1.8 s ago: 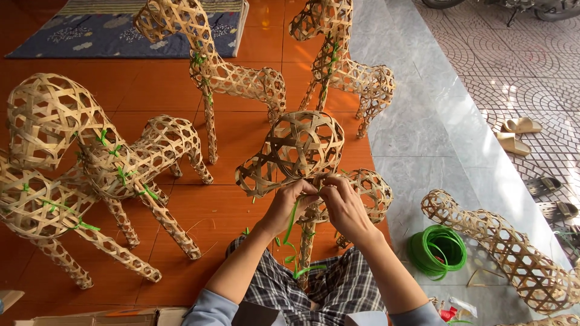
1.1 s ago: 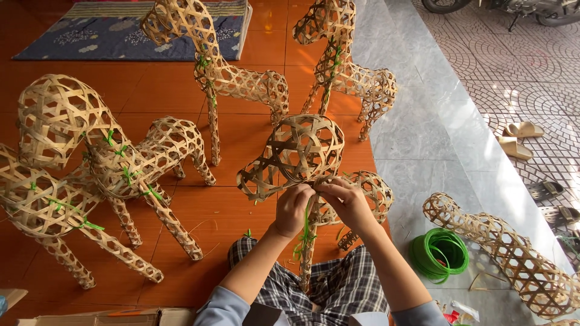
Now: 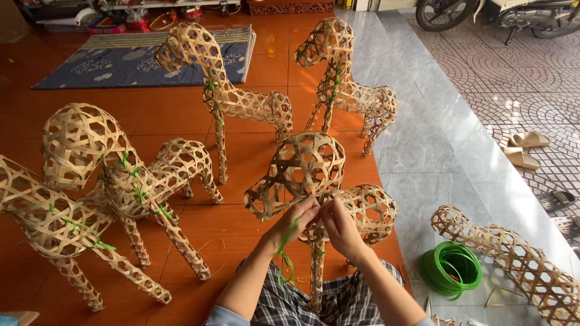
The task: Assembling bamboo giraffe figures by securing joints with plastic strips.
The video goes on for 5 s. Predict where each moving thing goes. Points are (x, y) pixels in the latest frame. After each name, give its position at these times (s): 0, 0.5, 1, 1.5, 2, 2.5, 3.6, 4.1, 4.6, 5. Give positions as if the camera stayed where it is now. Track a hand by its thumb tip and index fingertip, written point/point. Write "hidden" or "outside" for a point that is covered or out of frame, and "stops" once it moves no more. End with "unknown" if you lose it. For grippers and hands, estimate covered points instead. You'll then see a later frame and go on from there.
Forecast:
woven bamboo giraffe figure: (319, 192) (321, 191) (320, 194) (316, 194) (314, 194) (311, 196) (311, 200) (310, 199) (314, 192) (312, 201)
green plastic strip: (285, 245) (322, 250) (344, 230) (363, 242) (360, 246) (355, 255) (338, 282) (318, 259) (319, 238) (314, 242)
gold-handled scissors: hidden hidden (428, 315) (428, 315) (428, 315) (428, 315) (428, 315) (430, 313) (432, 311) (432, 276)
left hand: (317, 210)/(322, 218) (316, 212)/(319, 209) (319, 214)/(324, 214) (316, 208)/(320, 208) (312, 213)/(309, 205) (306, 212)/(305, 209) (311, 215)/(308, 218) (307, 216)/(302, 219) (312, 215)/(307, 215) (311, 223)/(308, 220)
right hand: (322, 215)/(321, 215) (334, 212)/(323, 210) (333, 217)/(322, 225) (323, 213)/(317, 212) (319, 216)/(313, 210) (313, 214)/(306, 214) (300, 256)/(300, 238) outside outside (420, 299)/(428, 296)

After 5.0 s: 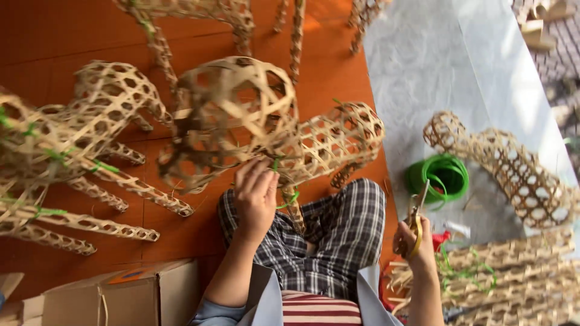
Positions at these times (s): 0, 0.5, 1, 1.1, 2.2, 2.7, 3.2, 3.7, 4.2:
woven bamboo giraffe figure: (276, 145) (279, 151) (266, 135) (271, 137) (274, 135) (268, 137) (287, 135) (292, 139) (303, 138)
gold-handled scissors: (418, 216) (255, 266) (355, 225) (391, 225) (381, 270) (381, 270) (381, 270) hidden hidden
woven bamboo leg tube: hidden hidden hidden hidden hidden hidden hidden (506, 198) (381, 214)
woven bamboo leg tube with a thin tail: hidden hidden hidden hidden hidden hidden hidden (553, 193) (496, 133)
left hand: (277, 173)/(273, 169) (275, 182)/(276, 182) (282, 181)/(278, 175) (282, 178)/(279, 177) (273, 176)/(274, 174) (263, 175)/(260, 165) (279, 172)/(277, 159) (282, 174)/(281, 163) (287, 178)/(288, 171)
right hand: (402, 223)/(411, 219) (309, 224)/(303, 209) (356, 199)/(359, 189) (383, 218)/(390, 219) unknown

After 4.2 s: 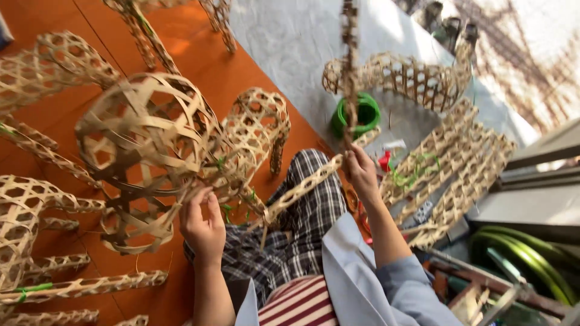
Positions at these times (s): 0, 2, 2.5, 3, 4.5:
woven bamboo giraffe figure: (204, 154) hidden (229, 124) (222, 101) (207, 117)
woven bamboo leg tube: (319, 177) hidden hidden (151, 258) (191, 254)
woven bamboo leg tube with a thin tail: (350, 63) (420, 153) stops
right hand: (349, 152)/(342, 148) (239, 97)/(233, 87) (232, 174)/(249, 137) (244, 133)/(247, 100) (239, 155)/(242, 152)

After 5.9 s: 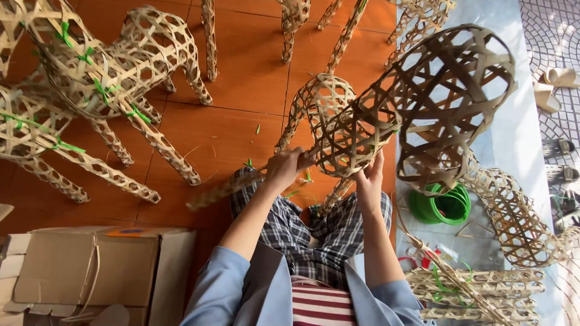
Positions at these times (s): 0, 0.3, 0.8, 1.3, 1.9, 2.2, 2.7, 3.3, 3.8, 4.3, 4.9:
woven bamboo giraffe figure: (362, 131) (357, 136) (355, 138) (362, 139) (363, 141) (364, 137) (375, 144) (363, 150) (374, 141) (361, 100) (356, 113)
woven bamboo leg tube: (245, 181) (236, 166) (257, 162) (249, 169) (229, 186) (254, 199) (258, 202) (262, 204) (260, 195) (319, 135) (319, 126)
left hand: (304, 164)/(303, 159) (315, 157)/(311, 150) (323, 154)/(318, 141) (326, 158)/(316, 156) (333, 158)/(317, 164) (331, 161)/(316, 173) (337, 168)/(325, 176) (330, 171)/(314, 184) (319, 167)/(319, 170) (325, 114)/(334, 121) (321, 112)/(323, 133)
right hand: (355, 164)/(381, 141) (357, 160)/(382, 137) (344, 169)/(357, 141) (344, 169)/(357, 144) (363, 168)/(383, 147) (370, 171)/(380, 142) (403, 141)/(407, 117) (396, 146)/(398, 124) (399, 142)/(414, 116) (390, 149)/(400, 134) (385, 185)/(394, 171)

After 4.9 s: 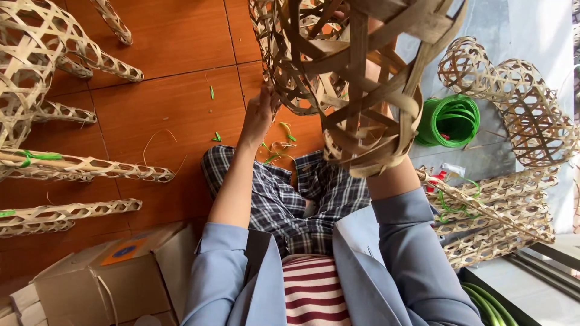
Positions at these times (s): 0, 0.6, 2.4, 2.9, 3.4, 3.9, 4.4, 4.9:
woven bamboo giraffe figure: (317, 59) (325, 58) (303, 69) (305, 71) (285, 22) (248, 27) (245, 88) (252, 104)
woven bamboo leg tube: (270, 100) (277, 121) (270, 141) (274, 144) (287, 125) (284, 134) (276, 181) (281, 192)
green plastic strip: hidden hidden hidden hidden hidden (340, 137) (310, 136) (297, 165)
left hand: (266, 81)/(278, 107) (276, 77)/(292, 107) (263, 98)/(274, 118) (271, 100)/(287, 114) (278, 85)/(290, 89) (261, 81)/(265, 75) (270, 138)/(273, 130) (273, 159)/(275, 146)
right hand: (374, 140)/(383, 116) (375, 169)/(386, 144) (329, 85)/(377, 8) (340, 111)/(361, 97) (300, 147)/(306, 151) (354, 124)/(359, 122) (318, 138)/(321, 140) (283, 147)/(277, 149)

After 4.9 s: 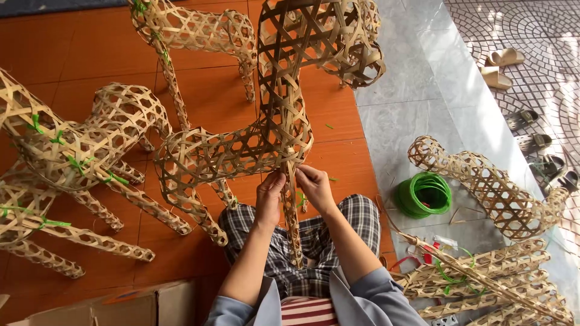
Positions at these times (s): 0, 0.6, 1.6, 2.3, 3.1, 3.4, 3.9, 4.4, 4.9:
woven bamboo giraffe figure: (276, 136) (280, 139) (281, 137) (287, 135) (281, 133) (286, 133) (288, 131) (288, 133) (292, 135)
green plastic strip: (304, 186) (308, 220) (307, 211) (289, 200) (295, 204) (293, 205) (288, 205) (292, 200) (307, 197)
left hand: (287, 172)/(289, 165) (287, 177)/(290, 173) (292, 181)/(294, 186) (298, 183)/(292, 180) (291, 175)/(291, 178) (291, 178)/(289, 183) (298, 182)/(296, 188) (292, 177)/(301, 182) (291, 182)/(298, 182)
right hand: (294, 171)/(290, 171) (295, 179)/(289, 177) (288, 184)/(290, 175) (297, 178)/(297, 179) (295, 173)/(291, 174) (299, 176)/(299, 178) (308, 170)/(307, 171) (304, 180)/(305, 181) (292, 186)/(297, 190)

